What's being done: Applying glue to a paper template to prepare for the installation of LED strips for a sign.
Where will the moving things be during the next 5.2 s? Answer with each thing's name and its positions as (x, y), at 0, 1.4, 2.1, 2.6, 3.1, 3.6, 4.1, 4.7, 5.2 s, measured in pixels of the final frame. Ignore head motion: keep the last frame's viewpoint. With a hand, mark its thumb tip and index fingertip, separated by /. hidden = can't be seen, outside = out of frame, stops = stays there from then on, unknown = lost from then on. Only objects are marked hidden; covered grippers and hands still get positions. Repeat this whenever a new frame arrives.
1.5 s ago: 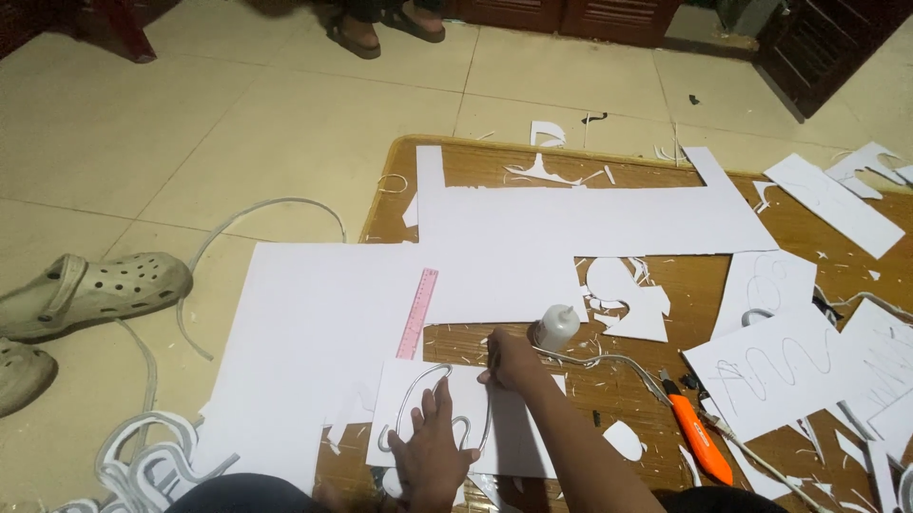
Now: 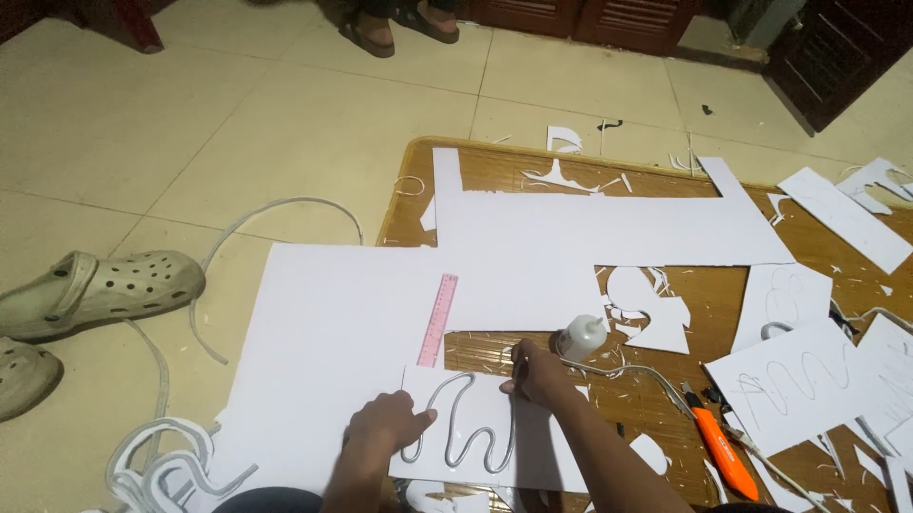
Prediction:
left hand: (429, 413)/(407, 423) (439, 411)/(419, 407) (438, 411)/(419, 419) stops

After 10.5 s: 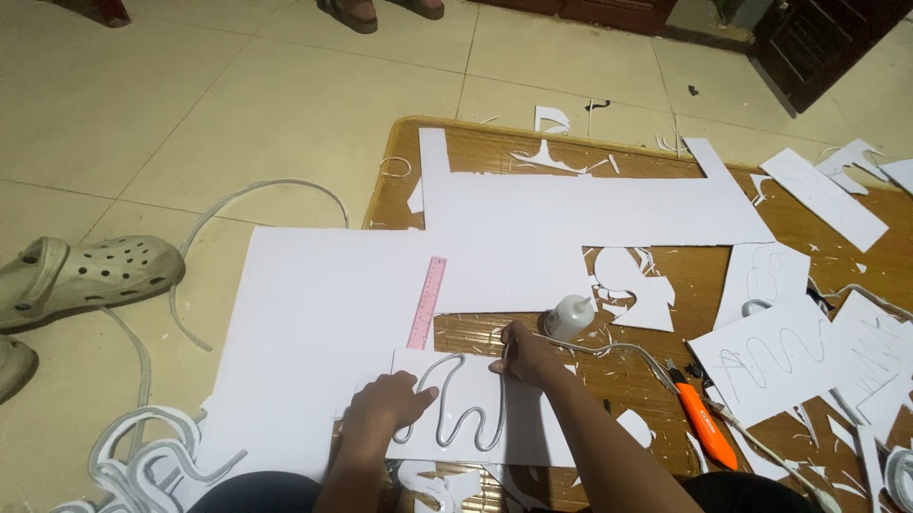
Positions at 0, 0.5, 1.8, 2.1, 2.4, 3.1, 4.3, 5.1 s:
grey flexible LED strip: (502, 405) (502, 404) (502, 404) (502, 405) (502, 405) (503, 405) (503, 407) (501, 384)
left hand: (430, 390)/(410, 397) (430, 390)/(412, 401) (401, 403)/(407, 405) (403, 401)/(405, 406) (407, 399)/(406, 401) (410, 399)/(409, 397) (424, 391)/(411, 381) (499, 405)/(495, 354)
right hand: (493, 368)/(506, 346) (492, 366)/(504, 345) (494, 368)/(507, 346) (495, 368)/(505, 345) (492, 368)/(505, 346) (494, 369)/(507, 345) (492, 372)/(503, 346) (553, 335)/(594, 295)

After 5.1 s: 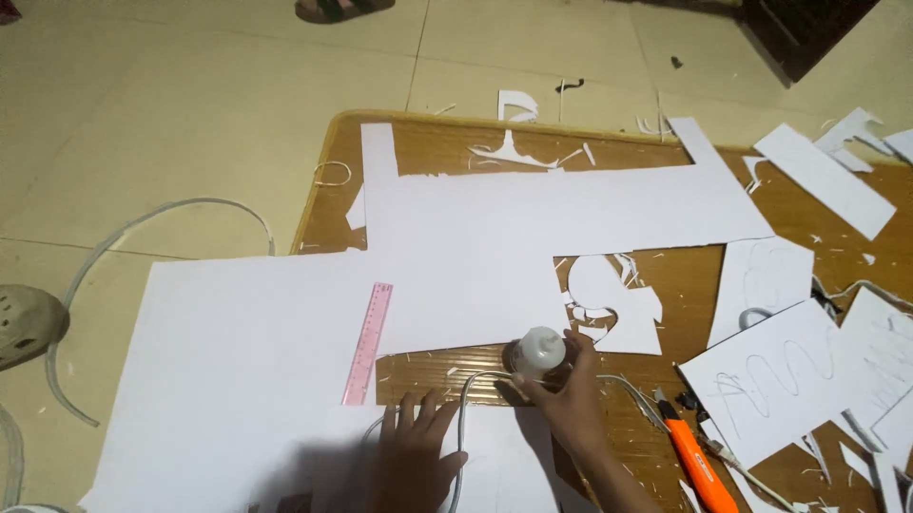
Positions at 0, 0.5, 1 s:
small translucent glue bottle: (539, 355) (556, 373) (525, 454)
right hand: (518, 384)/(565, 332) (530, 396)/(556, 357) (511, 485)/(541, 436)

